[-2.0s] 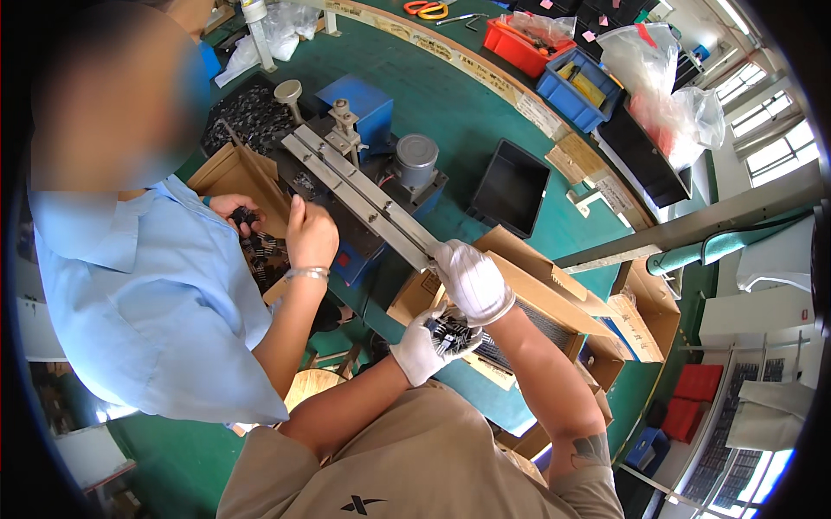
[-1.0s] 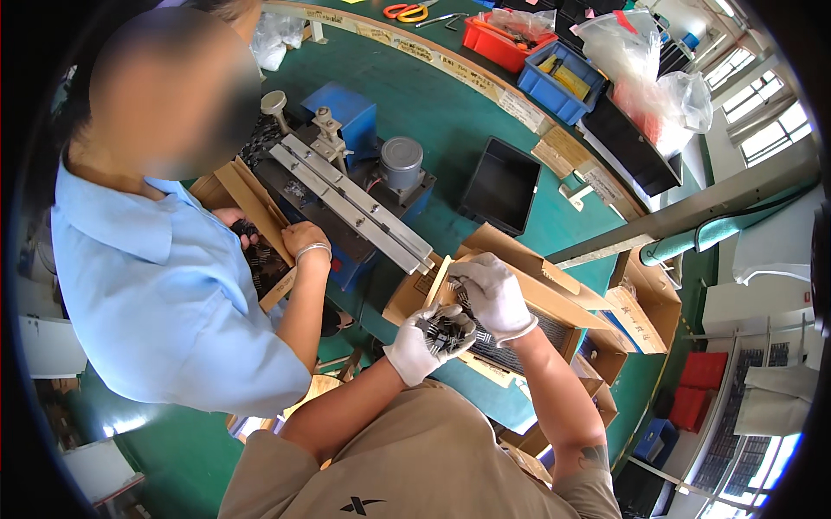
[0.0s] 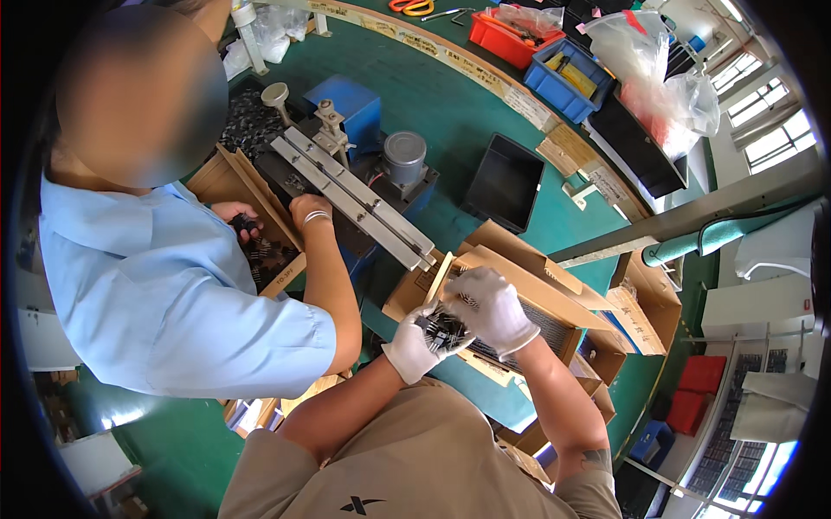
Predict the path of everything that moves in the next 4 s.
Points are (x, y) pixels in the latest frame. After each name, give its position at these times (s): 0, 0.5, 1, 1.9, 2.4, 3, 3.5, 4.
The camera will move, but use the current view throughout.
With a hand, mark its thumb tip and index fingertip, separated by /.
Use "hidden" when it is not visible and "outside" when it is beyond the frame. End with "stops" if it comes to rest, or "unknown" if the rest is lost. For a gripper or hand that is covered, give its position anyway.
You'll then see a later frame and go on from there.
bunch of small black pinned electronic components: (443, 330) (450, 330) (449, 329) (445, 328) (450, 332) (454, 332) (460, 328) (451, 328)
left hand: (433, 303)/(456, 302) (442, 302)/(463, 303) (438, 303)/(455, 304) (435, 304)/(454, 299) (444, 300)/(465, 296) (449, 299)/(469, 298) (454, 299)/(473, 297) (445, 300)/(463, 306)
right hand: (455, 303)/(449, 289) (456, 310)/(454, 307) (459, 273)/(449, 264) (435, 272)/(432, 256) (459, 316)/(453, 308) (462, 322)/(459, 304) (467, 308)/(460, 301) (478, 300)/(467, 289)

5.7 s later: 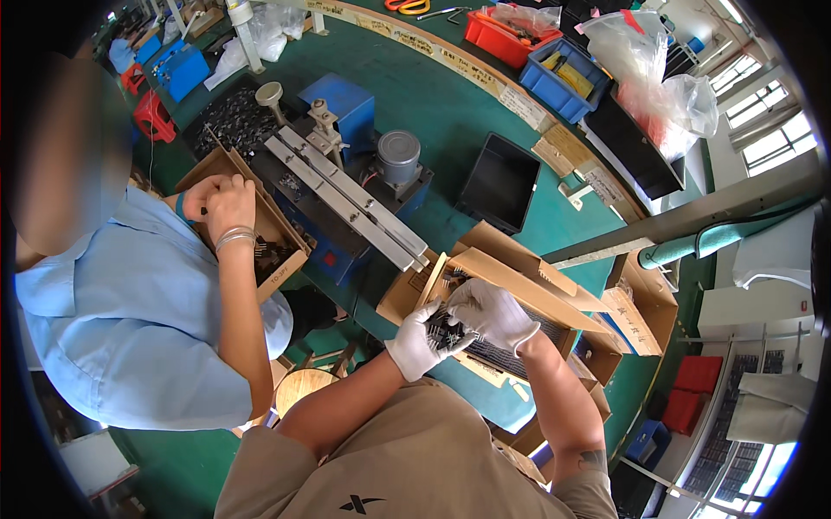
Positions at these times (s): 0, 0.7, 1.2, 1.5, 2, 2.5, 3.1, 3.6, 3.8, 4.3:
right hand: (462, 309)/(458, 304) (433, 261)/(422, 244) (433, 312)/(438, 294) (436, 318)/(439, 303) (435, 267)/(437, 260) (423, 262)/(429, 259) (440, 334)/(439, 321) (436, 266)/(441, 262) (423, 262)/(429, 254) (441, 309)/(440, 300)

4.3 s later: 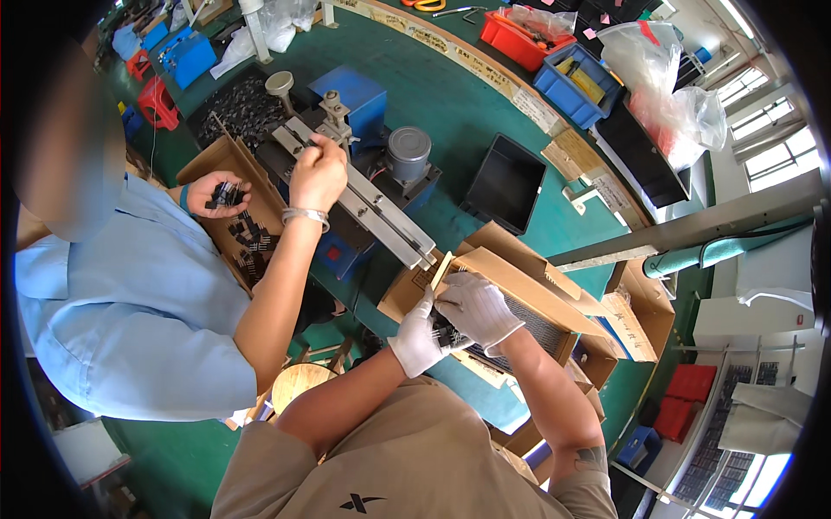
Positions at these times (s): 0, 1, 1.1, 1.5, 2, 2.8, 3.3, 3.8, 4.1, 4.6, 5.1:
bunch of small black pinned electronic components: (444, 332) (445, 325) (444, 328) (442, 329) (443, 328) (435, 318) (445, 316) (438, 324) stops
left hand: (433, 290)/(460, 292) (431, 285)/(461, 291) (430, 286)/(460, 295) (427, 288)/(458, 297) (427, 291)/(454, 298) (434, 289)/(459, 294) (429, 287)/(454, 297) (425, 291)/(449, 303) (422, 299)/(445, 307) (425, 297)/(444, 298) (433, 295)/(455, 295)
right hand: (444, 308)/(443, 299) (445, 267)/(448, 264) (440, 264)/(442, 258) (436, 265)/(439, 259) (434, 275)/(443, 264) (449, 342)/(437, 329) (479, 294)/(469, 271) (467, 281)/(461, 267) (446, 266)/(452, 260) (428, 263)/(435, 246) (450, 330)/(442, 316)

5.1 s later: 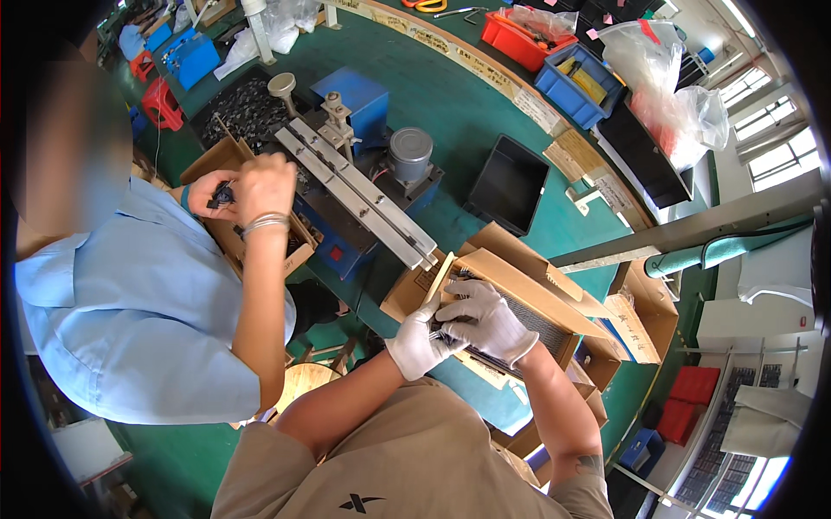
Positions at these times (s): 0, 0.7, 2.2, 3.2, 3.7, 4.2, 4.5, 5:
left hand: (435, 295)/(457, 295) (432, 299)/(456, 311) (429, 299)/(447, 302) (440, 298)/(455, 297) (436, 313)/(455, 312) (436, 314)/(454, 310) (434, 306)/(453, 303) (437, 296)/(457, 296)
right hand: (451, 330)/(443, 316) (468, 282)/(462, 268) (444, 288)/(448, 276) (462, 310)/(466, 311) (450, 262)/(458, 266) (432, 258)/(439, 255) (442, 314)/(442, 292) (454, 341)/(449, 326)

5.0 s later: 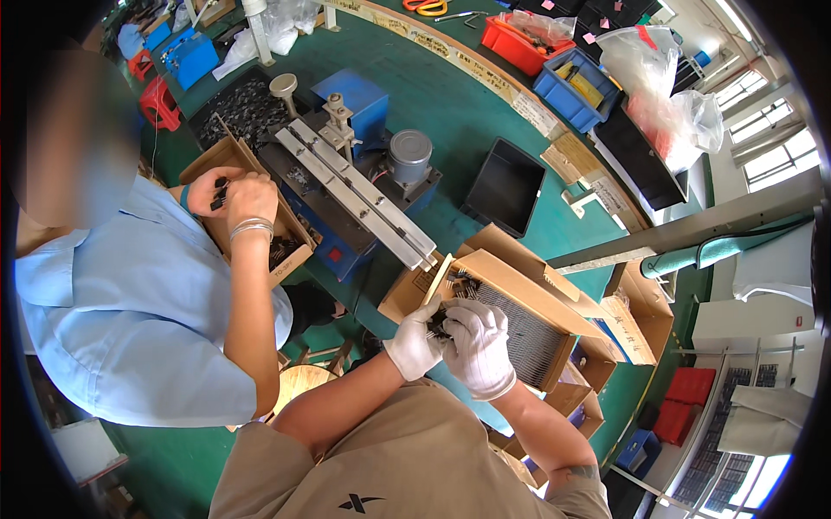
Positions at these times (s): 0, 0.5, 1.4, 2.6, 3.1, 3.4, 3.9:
right hand: (454, 342)/(449, 327) (476, 314)/(474, 309) (435, 265)/(434, 254) (450, 314)/(455, 306) (459, 271)/(454, 258) (452, 273)/(443, 250) (451, 272)/(441, 263)

